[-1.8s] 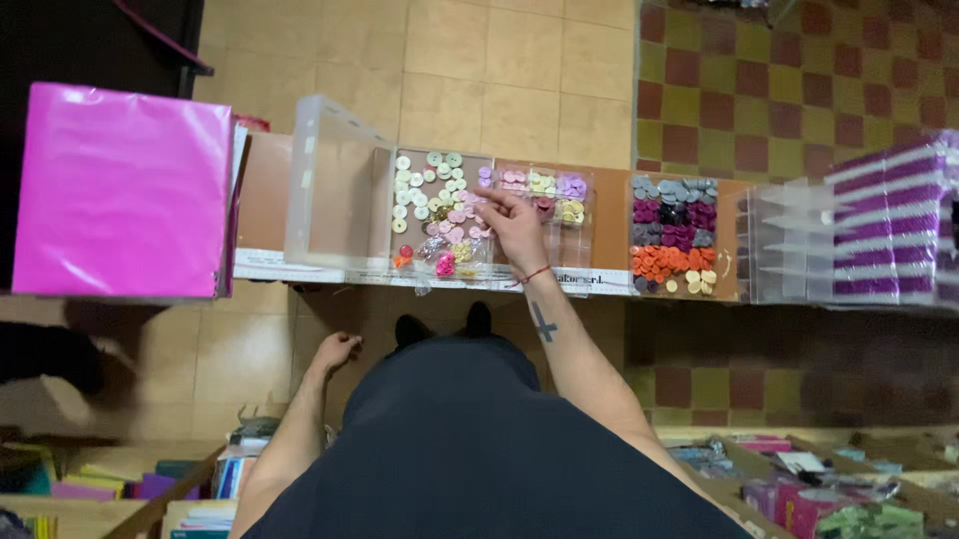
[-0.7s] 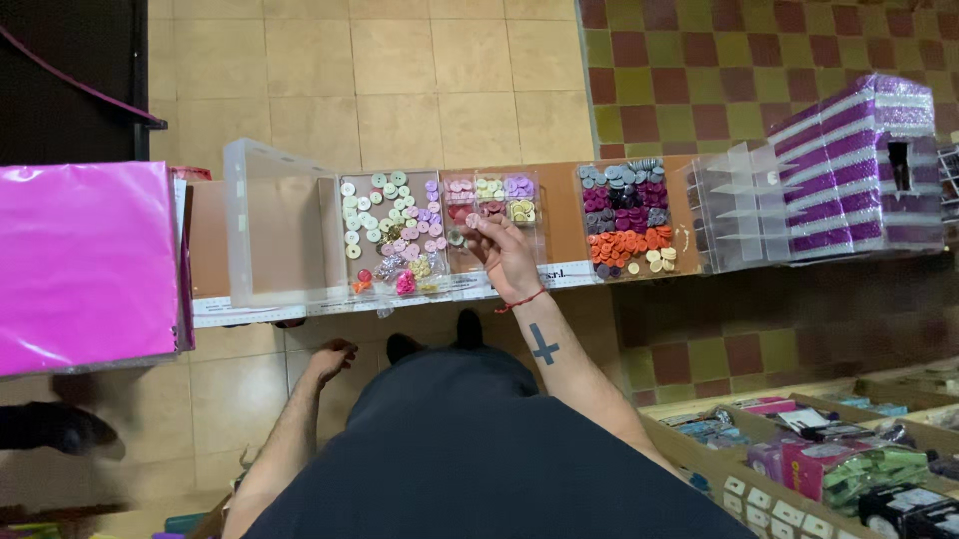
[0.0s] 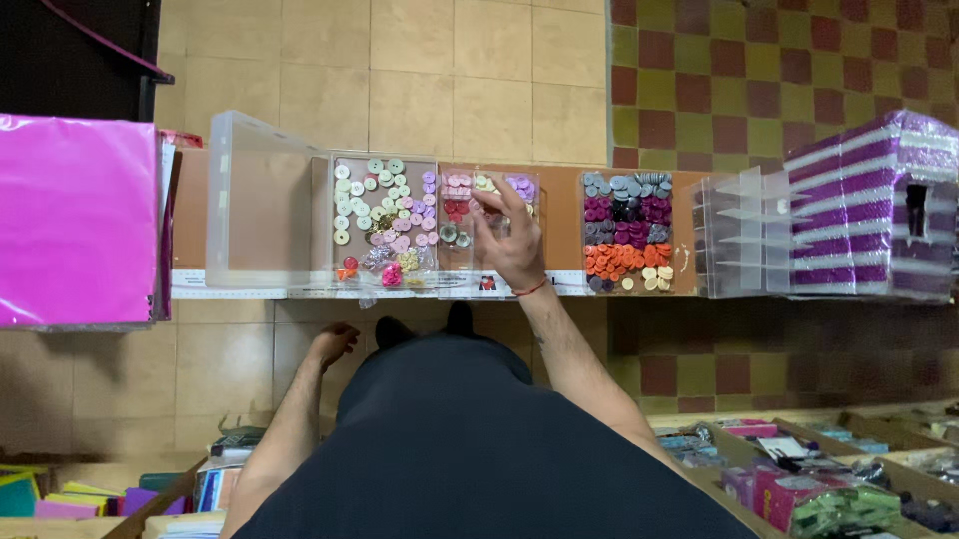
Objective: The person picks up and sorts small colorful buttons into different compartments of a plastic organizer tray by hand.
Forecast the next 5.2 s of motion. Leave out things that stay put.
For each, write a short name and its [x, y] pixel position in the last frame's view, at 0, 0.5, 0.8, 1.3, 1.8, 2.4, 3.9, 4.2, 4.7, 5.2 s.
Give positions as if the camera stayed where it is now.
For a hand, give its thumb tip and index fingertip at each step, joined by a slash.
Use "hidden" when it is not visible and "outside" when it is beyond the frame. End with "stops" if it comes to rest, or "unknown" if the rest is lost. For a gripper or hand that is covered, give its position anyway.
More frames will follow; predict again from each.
pink button: [474, 205] [467, 172] hidden hidden hidden hidden hidden hidden hidden hidden
pink button: hidden hidden hidden hidden hidden [409, 208] [480, 181] [475, 188] [462, 185] hidden
left hand: [360, 328]/[361, 331] [365, 332]/[366, 336] [366, 344]/[366, 349] [404, 337]/[402, 352] [408, 221]/[403, 213] [413, 210]/[409, 208] [410, 314]/[416, 338] [351, 362]/[351, 368] [344, 350]/[351, 350] [330, 350]/[332, 354]
right hand: [476, 211]/[491, 177] [466, 171]/[474, 157] [505, 152]/[500, 149] [542, 211]/[539, 194] [551, 215]/[539, 196] [550, 215]/[540, 196] [484, 190]/[484, 168] [470, 188]/[474, 180] [469, 188]/[464, 185] [427, 210]/[425, 203]

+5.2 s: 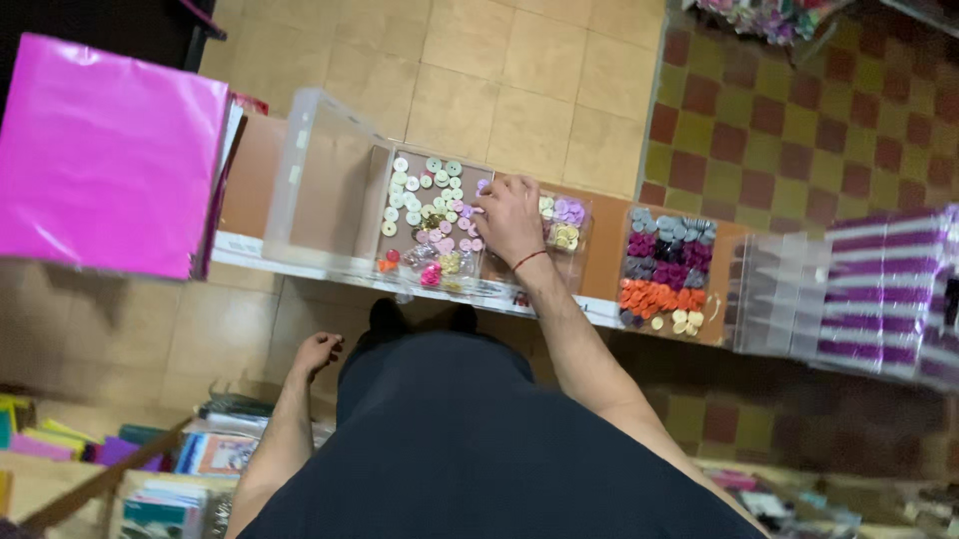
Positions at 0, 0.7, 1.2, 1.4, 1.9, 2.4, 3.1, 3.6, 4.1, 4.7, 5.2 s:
lilac button: hidden [457, 210] [468, 246] [470, 256] [493, 281] [583, 239] [582, 199] hidden hidden hidden hidden
lilac button: [482, 181] [482, 181] [482, 181] [482, 181] [482, 181] [482, 181] [482, 181] [482, 181] hidden hidden [515, 200]
left hand: [344, 334]/[344, 338] [322, 307]/[320, 309] [358, 320]/[344, 334] [395, 308]/[394, 314] [486, 278]/[494, 278] [584, 239]/[580, 230] [585, 199]/[586, 193] [554, 231]/[554, 224] [476, 187]/[473, 182] [471, 200]/[469, 191] [517, 214]/[516, 189]
right hand: [473, 216]/[472, 208] [461, 211]/[466, 207] [471, 250]/[477, 242] [469, 261]/[477, 258] [497, 287]/[494, 287] [592, 255]/[592, 251] [585, 249]/[577, 233] stops

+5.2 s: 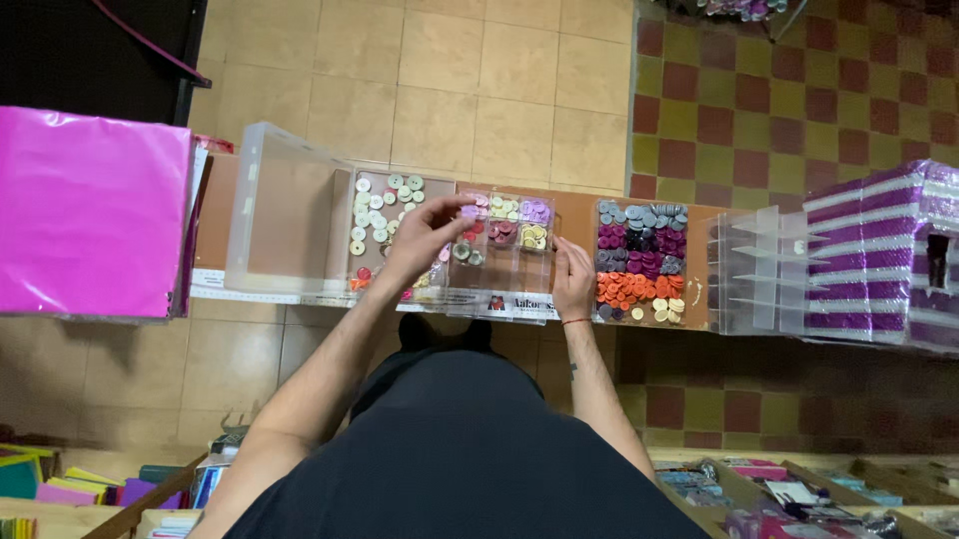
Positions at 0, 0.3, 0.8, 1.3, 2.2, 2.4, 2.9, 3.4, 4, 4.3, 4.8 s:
lilac button: [470, 211] [486, 221] [508, 228] [532, 248] [544, 243] [547, 242] [554, 212] hidden hidden hidden hidden
left hand: [475, 224]/[473, 201] [494, 236]/[489, 208] [511, 242]/[509, 219] [534, 259]/[537, 237] [536, 243]/[540, 250] [540, 242]/[544, 246] [505, 247]/[511, 241] [468, 277]/[477, 286] [410, 343]/[411, 355] [355, 333]/[358, 340] [325, 335]/[327, 340]
right hand: [563, 251]/[553, 239] [562, 250]/[552, 239] [574, 242]/[566, 231] [535, 243]/[529, 245] [539, 248]/[545, 230] [540, 247]/[545, 232] [556, 215]/[562, 204] [581, 210]/[570, 212] [562, 225]/[550, 225] [458, 247]/[459, 225] [427, 229]/[432, 221]

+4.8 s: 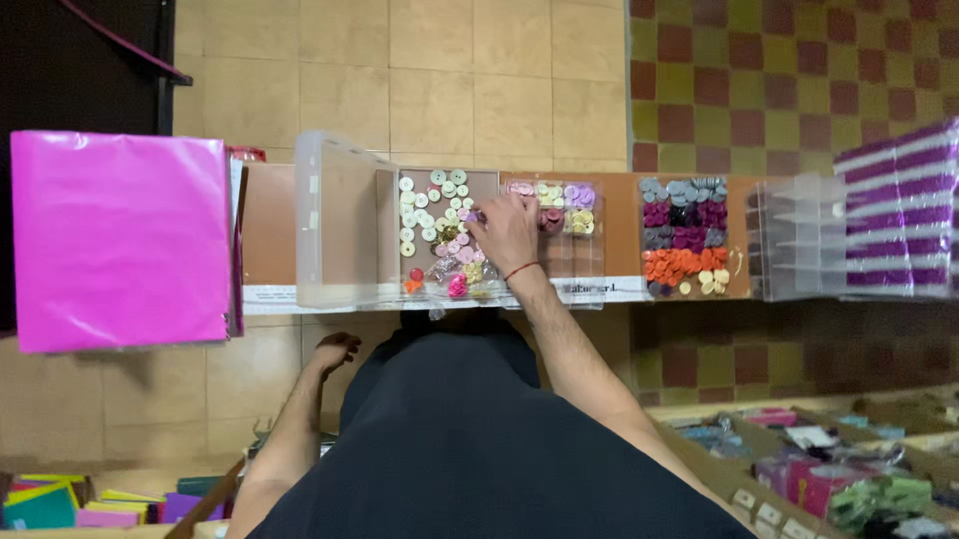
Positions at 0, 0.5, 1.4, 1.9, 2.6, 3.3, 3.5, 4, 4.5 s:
lilac button: [472, 217] [468, 202] [518, 235] [592, 225] [616, 209] hidden hidden hidden hidden
left hand: [361, 335]/[362, 339] [360, 325]/[359, 330] [374, 321]/[371, 327] [404, 322]/[399, 326] [450, 324]/[446, 329] [460, 336]/[450, 343] [485, 340]/[482, 348] [494, 216]/[488, 214] [480, 218]/[476, 210]
right hand: [469, 221]/[474, 213] [463, 211]/[467, 195] [517, 239]/[528, 222] [588, 232]/[598, 214] [615, 211]/[615, 214] [620, 199]/[613, 195] [616, 222]/[607, 214] [617, 231]/[604, 221] [620, 230]/[602, 220]

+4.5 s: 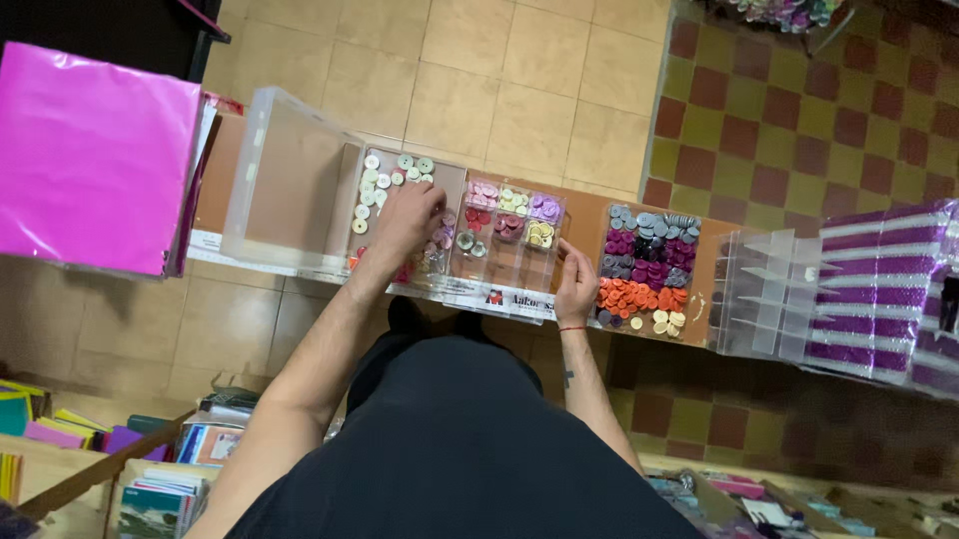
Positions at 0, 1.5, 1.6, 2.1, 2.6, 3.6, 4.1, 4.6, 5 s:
lilac button: hidden [475, 259] [479, 263] [557, 238] [559, 204] hidden hidden hidden hidden
lilac button: [447, 242] [447, 242] [447, 242] [447, 242] [447, 242] [451, 225] [453, 216] [526, 240] [537, 239]
left hand: [443, 215]/[440, 207] [472, 257]/[472, 246] [477, 261]/[475, 249] [469, 238]/[475, 244] [449, 236]/[461, 253] [437, 219]/[433, 216] [459, 221]/[451, 216] [523, 242]/[519, 234] [538, 246]/[535, 239]
right hand: [573, 253]/[559, 241] [469, 262]/[483, 248] [471, 263]/[487, 248] [555, 246]/[565, 230] [559, 206]/[564, 198] [566, 253]/[556, 242] [580, 250]/[571, 237] [530, 249]/[532, 239] [544, 242]/[543, 232]

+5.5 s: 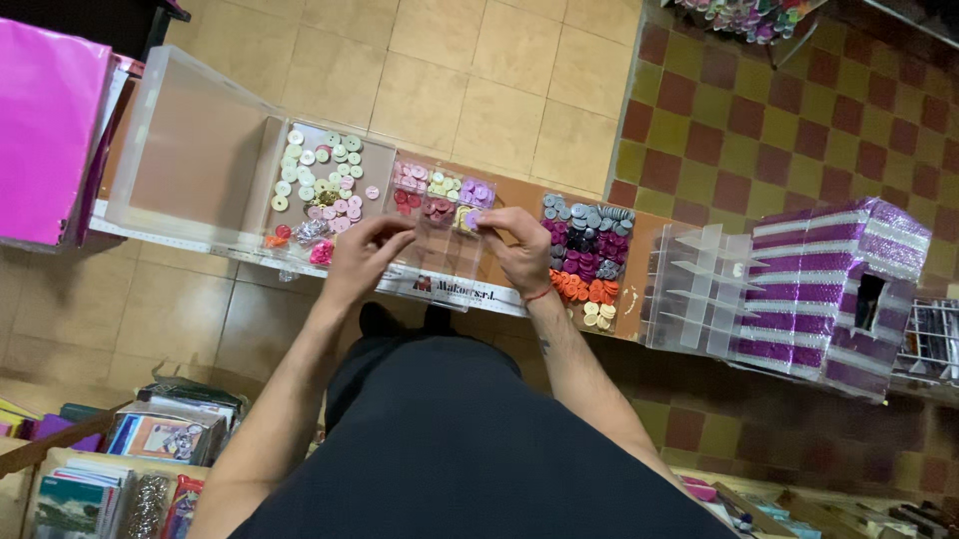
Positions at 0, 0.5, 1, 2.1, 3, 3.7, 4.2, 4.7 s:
lilac button: [472, 219] [488, 196] hidden hidden hidden hidden hidden hidden
pink button: hidden hidden hidden hidden [359, 226] [381, 240] [385, 227] [425, 169]
left hand: [414, 239]/[415, 230] [355, 313]/[361, 319] [325, 341]/[316, 349] [241, 300]/[245, 304] [261, 295]/[261, 297] [265, 300]/[269, 303] [282, 293]/[281, 297] [301, 294]/[300, 298]
right hand: [472, 225]/[473, 221] [488, 194]/[497, 190] [483, 195]/[479, 203] [353, 223]/[354, 214] [354, 227]/[371, 213] [379, 239]/[394, 233] [384, 227]/[380, 235] [423, 173]/[434, 157]

